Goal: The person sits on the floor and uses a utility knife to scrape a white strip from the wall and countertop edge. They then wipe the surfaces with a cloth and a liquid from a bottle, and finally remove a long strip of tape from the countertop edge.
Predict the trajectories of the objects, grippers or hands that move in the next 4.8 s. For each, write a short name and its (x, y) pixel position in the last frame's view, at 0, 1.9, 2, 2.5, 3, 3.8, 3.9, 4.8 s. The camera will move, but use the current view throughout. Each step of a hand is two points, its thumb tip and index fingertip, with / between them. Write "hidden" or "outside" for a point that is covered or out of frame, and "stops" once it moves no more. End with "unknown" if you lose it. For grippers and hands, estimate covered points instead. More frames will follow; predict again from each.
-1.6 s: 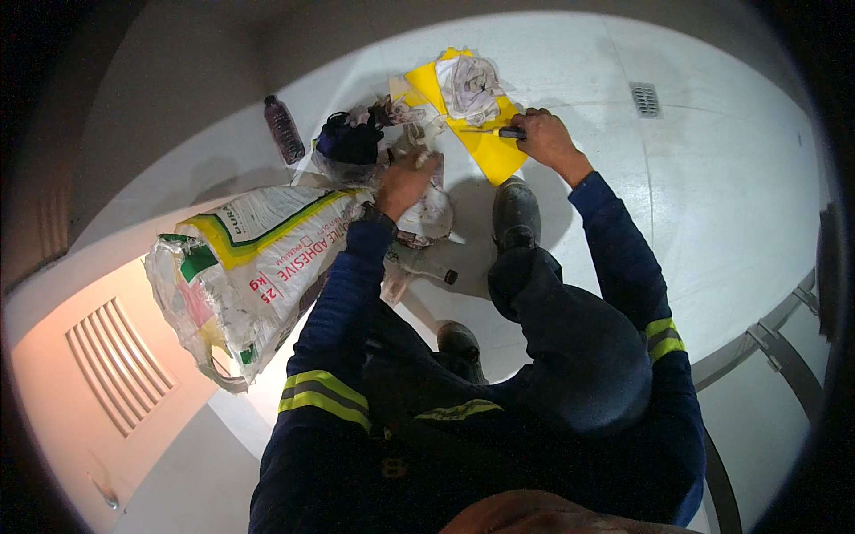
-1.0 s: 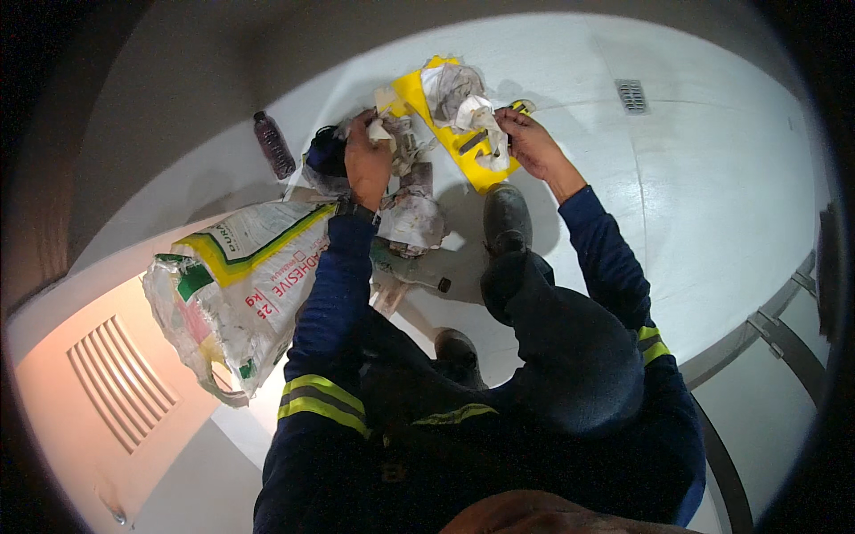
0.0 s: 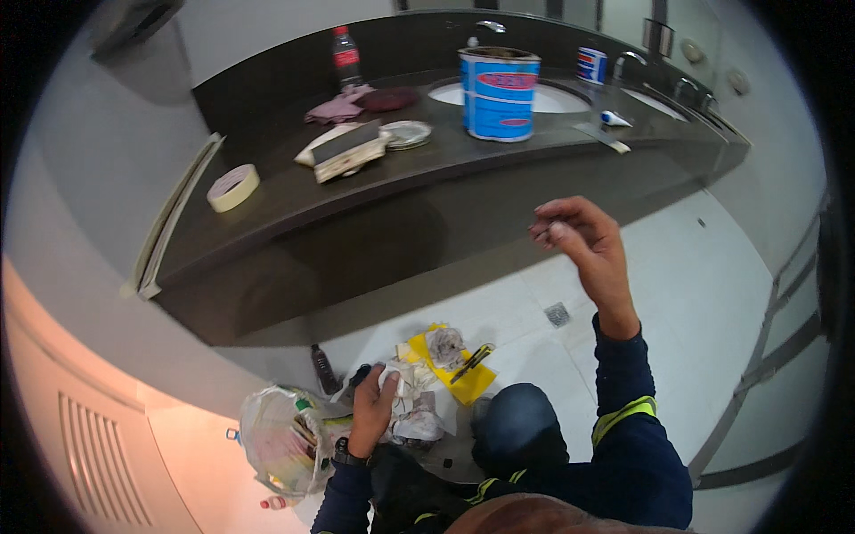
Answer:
stained white cloth: (393, 379) (263, 221) (321, 353) (330, 400) (349, 403) (356, 413) (359, 414) (369, 397)
clear plastic bottle with red cap and label: (347, 60) (306, 69) (354, 150) (379, 325) (384, 325) (401, 342) (401, 343) (396, 327)
left hand: (392, 375)/(390, 371) (271, 226)/(252, 213) (324, 344)/(317, 333) (323, 398)/(319, 375) (339, 399)/(338, 376) (328, 382)/(342, 379) (330, 381)/(345, 380) (334, 384)/(347, 367)
right hand: (547, 231)/(535, 214) (254, 7)/(254, 14) (318, 195)/(314, 144) (371, 368)/(343, 327) (377, 358)/(345, 329) (391, 373)/(356, 345) (391, 372)/(356, 346) (389, 356)/(355, 332)

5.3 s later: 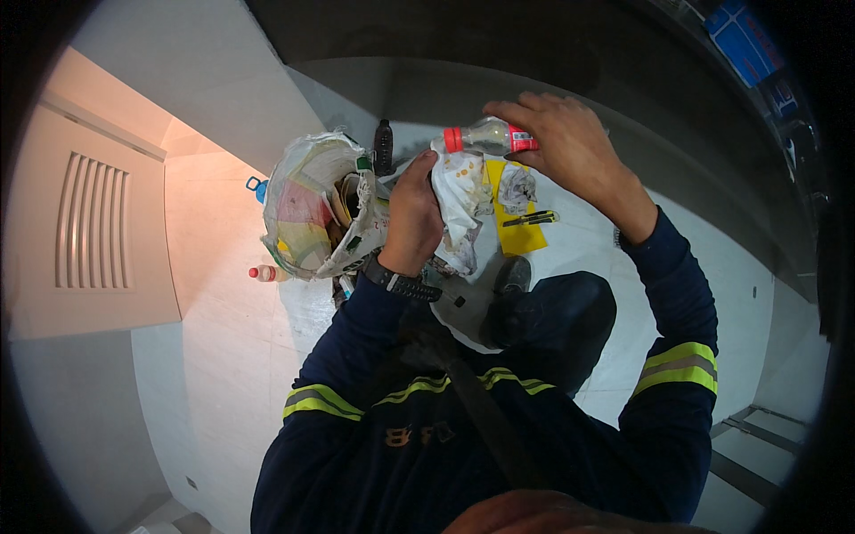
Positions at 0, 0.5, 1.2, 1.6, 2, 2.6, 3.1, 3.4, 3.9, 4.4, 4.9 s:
stained white cloth: (458, 190) (460, 193) (501, 172) (410, 135) (316, 126) (250, 41) (257, 39) (287, 78) (293, 75) (270, 49) (266, 45)
clear plastic bottle with red cap and label: (514, 138) (513, 140) outside outside outside hidden hidden hidden hidden hidden hidden
left hand: (429, 153)/(453, 144) (434, 155)/(455, 147) (498, 170)/(487, 162) (411, 131)/(413, 126) (287, 109)/(312, 106) (229, 3)/(224, 7) outside/(218, 13) (253, 41)/(245, 56) (262, 45)/(255, 62) (238, 18)/(232, 33) (239, 10)/(232, 25)

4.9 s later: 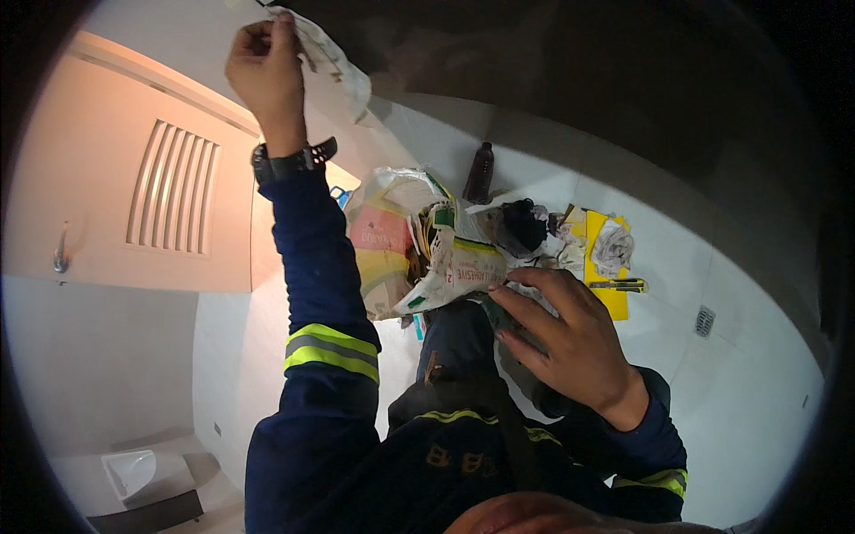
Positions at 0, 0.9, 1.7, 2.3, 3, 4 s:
stained white cloth: (334, 64) (395, 124) (341, 59) (351, 52) (369, 93) (345, 123)
left hand: (295, 25)/(293, 40) (362, 99)/(357, 110) (281, 11)/(281, 29) (305, 16)/(310, 30) (329, 44)/(325, 61) (303, 94)/(302, 105)
right hand: (509, 336)/(498, 294) (505, 352)/(491, 312) (508, 354)/(495, 311) (525, 342)/(511, 299) (524, 334)/(511, 292) (519, 380)/(500, 343)

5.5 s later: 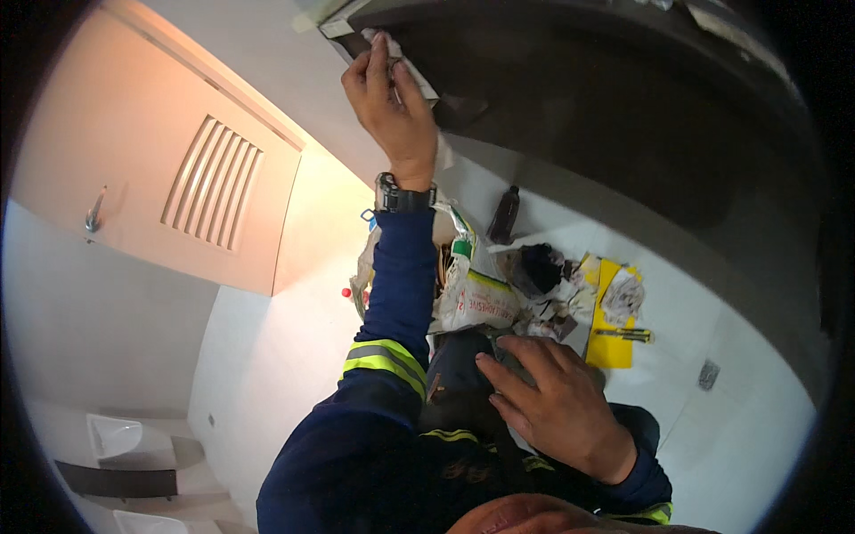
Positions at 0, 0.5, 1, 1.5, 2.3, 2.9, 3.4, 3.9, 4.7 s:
yellow and black utility knife: (623, 335) (623, 335) (623, 335) (623, 335) (623, 335) (623, 335) (623, 335) (628, 337) (436, 133)
stained white cloth: (412, 76) (418, 112) (392, 101) (381, 95) (424, 159) (413, 143) (503, 260) (511, 370) (516, 366)
left hand: (393, 62)/(378, 41) (381, 67)/(367, 40) (373, 90)/(359, 61) (356, 63)/(353, 56) (397, 135)/(392, 127) (397, 112)/(384, 114) (493, 277)/(489, 266) (503, 373)/(505, 361) (504, 372)/(508, 361)
right hand: (503, 399)/(489, 361) (508, 399)/(495, 358) (506, 386)/(494, 348) (502, 386)/(488, 348) (502, 398)/(488, 359) (508, 397)/(497, 356) (626, 355)/(634, 342) (632, 353)/(640, 336) (481, 176)/(452, 139)

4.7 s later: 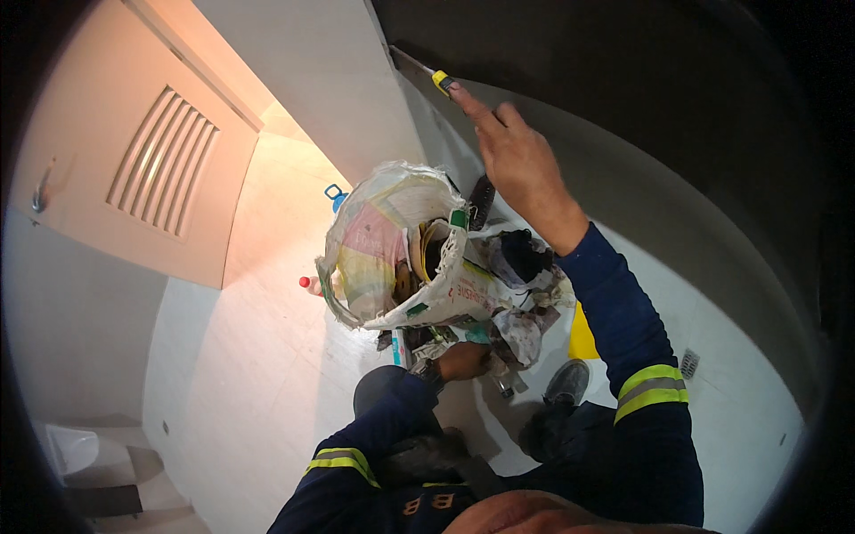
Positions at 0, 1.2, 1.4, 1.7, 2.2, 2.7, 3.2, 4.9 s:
yellow and black utility knife: (441, 81) (426, 106) (430, 104) (427, 100) (422, 90) (422, 104) (422, 98) (447, 93)
right hand: (486, 137)/(461, 89) (450, 159)/(437, 121) (454, 158)/(442, 121) (455, 151)/(440, 116) (446, 145)/(434, 104) (445, 154)/(436, 112) (446, 150)/(436, 111) (479, 138)/(464, 93)

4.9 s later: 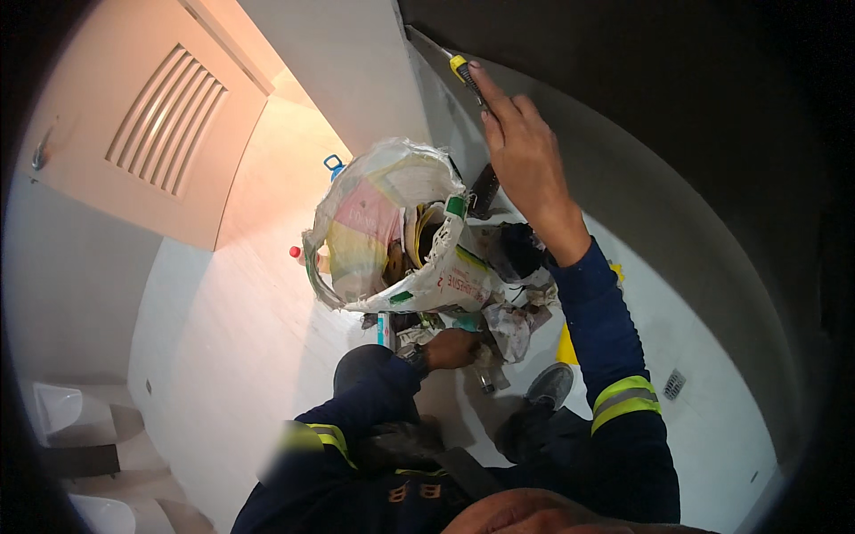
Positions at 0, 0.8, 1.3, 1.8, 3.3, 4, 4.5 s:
yellow and black utility knife: (460, 67) (446, 62) (441, 87) (522, 129) (539, 258) (542, 270) (540, 270)
stained white cloth: (486, 355) (485, 353) (484, 350) (500, 333) (387, 13) (391, 19) (399, 28)
left hand: (473, 355)/(472, 347) (480, 356)/(486, 341) (475, 355)/(479, 341) (448, 310)/(452, 280) outside outside outside
right hand: (489, 119)/(478, 69) (470, 114)/(461, 67) (456, 143)/(447, 96) (538, 181)/(535, 140) (544, 295)/(551, 264) (547, 306)/(555, 275) (550, 307)/(554, 274)

